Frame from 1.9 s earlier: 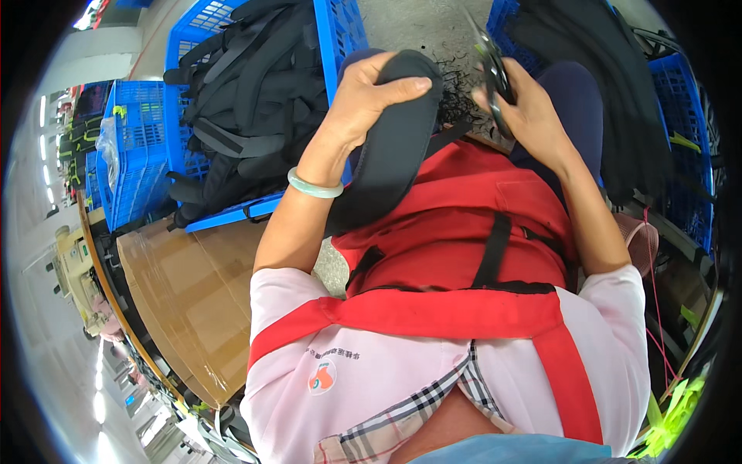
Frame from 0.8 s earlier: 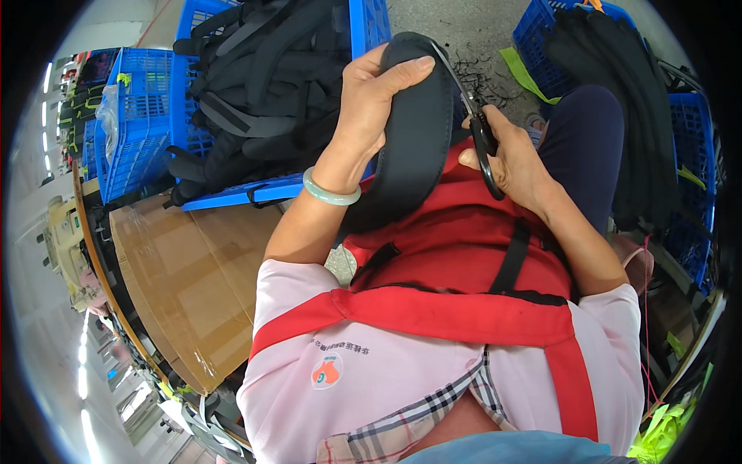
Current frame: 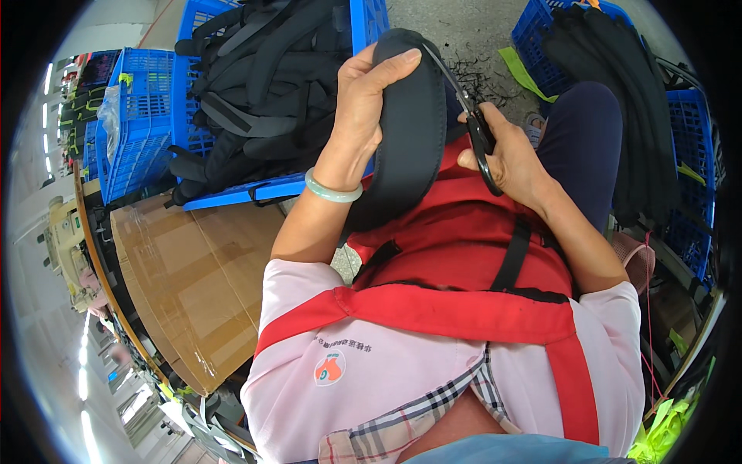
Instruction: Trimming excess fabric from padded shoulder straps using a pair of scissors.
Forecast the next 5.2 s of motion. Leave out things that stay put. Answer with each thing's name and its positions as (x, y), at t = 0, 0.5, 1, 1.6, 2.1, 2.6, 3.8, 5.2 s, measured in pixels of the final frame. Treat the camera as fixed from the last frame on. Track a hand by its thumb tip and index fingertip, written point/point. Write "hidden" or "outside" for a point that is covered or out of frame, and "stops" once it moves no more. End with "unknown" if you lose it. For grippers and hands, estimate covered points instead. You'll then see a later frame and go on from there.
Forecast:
black padded shoulder strap: (403, 172) (401, 174) (409, 179) (422, 181) (437, 183) (441, 187) (449, 196) (468, 171)
black-handled scissors: (470, 110) (472, 112) (500, 114) (534, 124) (552, 133) (565, 136) (574, 122) (540, 88)
left hand: (414, 57)/(417, 51) (414, 58)/(417, 53) (443, 69)/(442, 66) (481, 98)/(480, 92) (504, 119)/(502, 112) (507, 129)/(510, 118) (526, 154)/(532, 141) (469, 110)/(475, 98)
right hand: (451, 157)/(472, 131) (457, 149)/(475, 132) (486, 147)/(504, 138) (525, 160)/(542, 150) (550, 178)/(559, 157) (561, 176)/(572, 153) (581, 168)/(595, 121) (517, 110)/(513, 98)

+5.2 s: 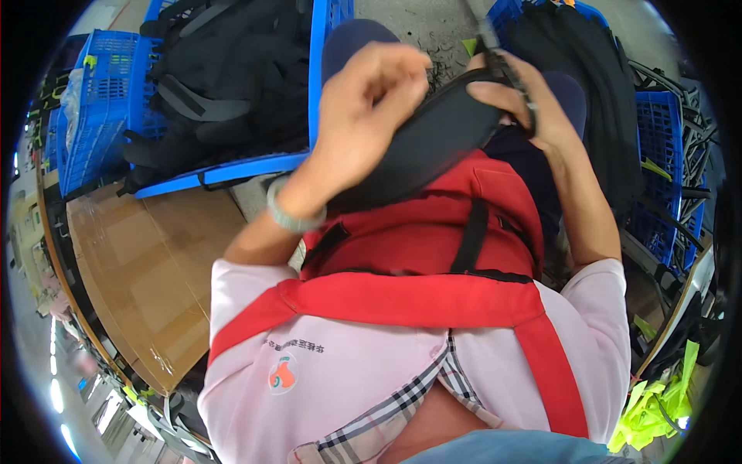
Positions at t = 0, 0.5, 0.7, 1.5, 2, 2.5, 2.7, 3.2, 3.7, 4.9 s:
black padded shoulder strap: (417, 151) (327, 52) (315, 50) (312, 45) (317, 40) (316, 37) (316, 39) (308, 40) (324, 34) (321, 41)
black-handled scissors: (499, 67) (487, 70) (478, 76) (443, 123) (453, 129) (445, 128) (444, 130) (438, 126) stops
left hand: (420, 86)/(426, 74) (446, 95)/(447, 72) (409, 80)/(400, 59) (391, 89)/(379, 60) (389, 94)/(379, 65) (390, 103)/(381, 77) (386, 105)/(379, 79) (388, 109)/(382, 82) (381, 95)/(376, 74) (382, 96)/(375, 74)
right hand: (472, 88)/(469, 78) (456, 77)/(459, 70) (448, 101)/(457, 93) (439, 173)/(444, 142) (445, 162)/(464, 151) (438, 178)/(454, 142) (436, 179)/(443, 141) (429, 167)/(455, 149) (423, 179)/(445, 135) (422, 163)/(446, 139)

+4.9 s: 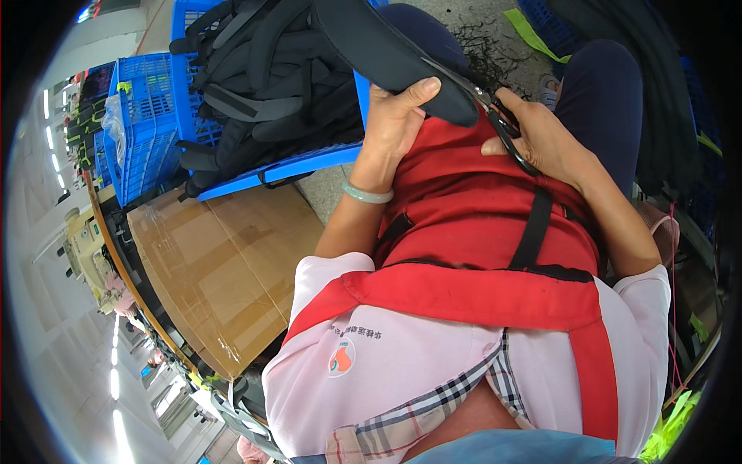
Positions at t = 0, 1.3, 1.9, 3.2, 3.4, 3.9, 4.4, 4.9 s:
black padded shoulder strap: (359, 32) (368, 30) (376, 34) (380, 36) (383, 35) (381, 37) (389, 30) (391, 34)
black-handled scissors: (489, 104) (478, 90) (478, 84) (478, 85) (481, 84) (480, 83) (479, 74) (477, 74)
left hand: (433, 80)/(422, 58) (417, 64)/(410, 48) (408, 59)/(403, 42) (422, 60)/(412, 46) (422, 60)/(411, 44) (422, 63)/(414, 48) (423, 57)/(415, 36) (423, 59)/(416, 39)
right hand: (483, 146)/(505, 119) (483, 121)/(487, 94) (487, 115)/(493, 94) (485, 117)/(488, 88) (486, 118)/(489, 87) (486, 113)/(490, 89) (483, 102)/(491, 77) (483, 102)/(489, 81)

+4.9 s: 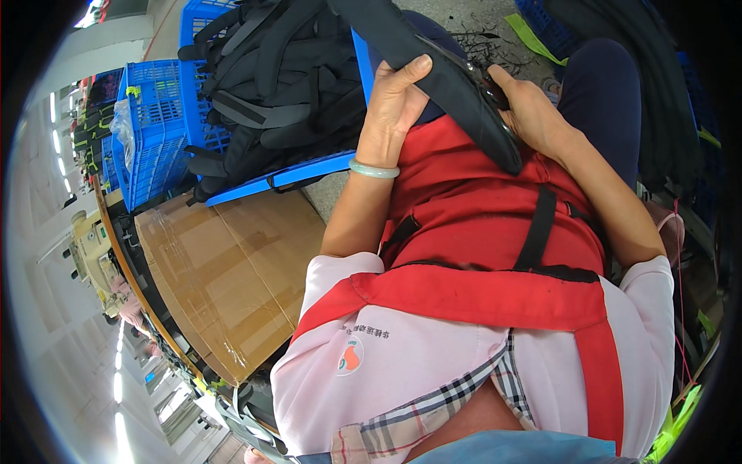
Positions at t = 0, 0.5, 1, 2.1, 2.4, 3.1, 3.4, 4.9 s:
black padded shoulder strap: (397, 39) (396, 56) (433, 75) (437, 79) (449, 80) (453, 89) (457, 90) (459, 81)
left hand: (427, 63)/(420, 44) (400, 70)/(402, 65) (427, 68)/(418, 47) (418, 56)/(415, 46) (430, 61)/(423, 48) (428, 62)/(418, 49) (427, 64)/(419, 50) (424, 48)/(414, 37)
right hand: (486, 105)/(492, 83) (494, 98)/(501, 75) (500, 104)/(503, 78) (499, 105)/(499, 85) (494, 105)/(496, 82) (491, 113)/(492, 91) (492, 109)/(495, 87) (510, 103)/(499, 73)

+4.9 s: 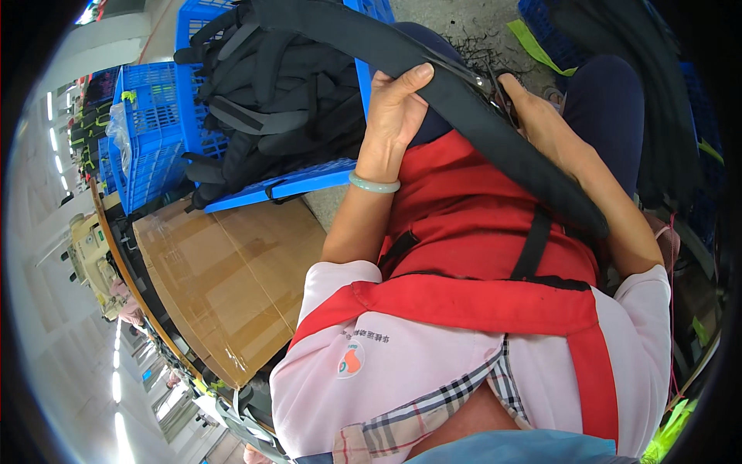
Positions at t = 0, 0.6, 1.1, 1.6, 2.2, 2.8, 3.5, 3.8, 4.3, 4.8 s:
black-handled scissors: (487, 85) (484, 87) (484, 83) (477, 82) (477, 81) (479, 80) (474, 79) (478, 80) (478, 78) (470, 76)
right hand: (511, 123)/(503, 92) (497, 121)/(496, 95) (493, 115)/(499, 96) (485, 122)/(488, 90) (492, 121)/(492, 89) (493, 121)/(494, 85) (482, 114)/(485, 85) (492, 119)/(494, 86) (492, 113)/(492, 82) (480, 106)/(482, 88)

